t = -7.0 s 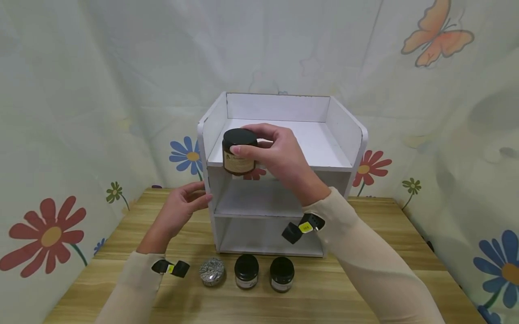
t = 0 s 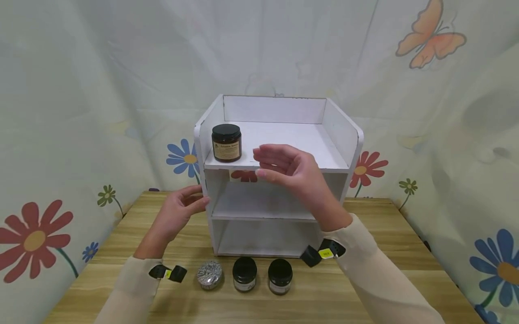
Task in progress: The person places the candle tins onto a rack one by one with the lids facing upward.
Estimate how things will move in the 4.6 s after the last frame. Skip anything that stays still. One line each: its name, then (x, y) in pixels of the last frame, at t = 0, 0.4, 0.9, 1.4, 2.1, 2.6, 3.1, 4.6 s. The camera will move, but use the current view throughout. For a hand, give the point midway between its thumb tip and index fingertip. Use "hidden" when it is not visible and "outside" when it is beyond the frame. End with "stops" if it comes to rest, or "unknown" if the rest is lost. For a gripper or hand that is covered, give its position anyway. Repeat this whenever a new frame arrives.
right hand: (253, 161) (259, 177) (265, 191) (265, 200) (269, 211) (269, 221) (271, 227) (275, 249)

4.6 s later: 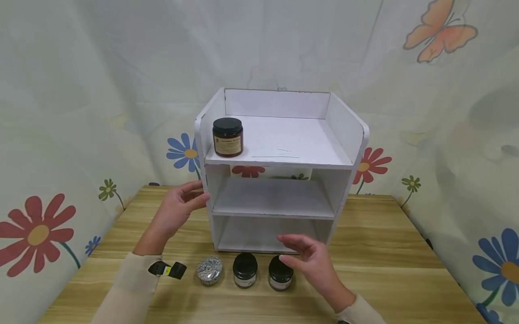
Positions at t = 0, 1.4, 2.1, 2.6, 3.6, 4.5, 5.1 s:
right hand: (276, 246) (279, 254) (277, 259) (274, 263) (272, 264) stops

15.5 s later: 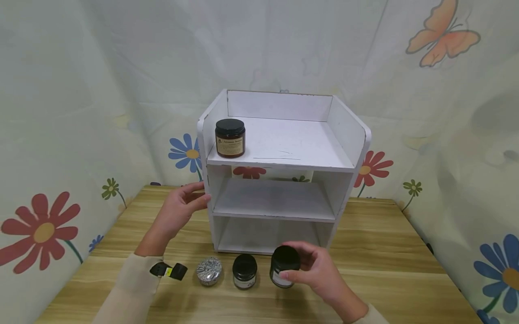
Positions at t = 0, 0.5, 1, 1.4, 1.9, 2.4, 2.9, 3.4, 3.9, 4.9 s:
dark green candle jar with black lid and white label: (285, 266) (285, 265) (285, 262) (286, 260) (286, 257) (286, 253) (285, 251) (285, 248) (284, 245) (280, 236)
right hand: (276, 257) (276, 256) (277, 253) (278, 251) (277, 248) (277, 245) (277, 241) (277, 239) (276, 236) (271, 227)

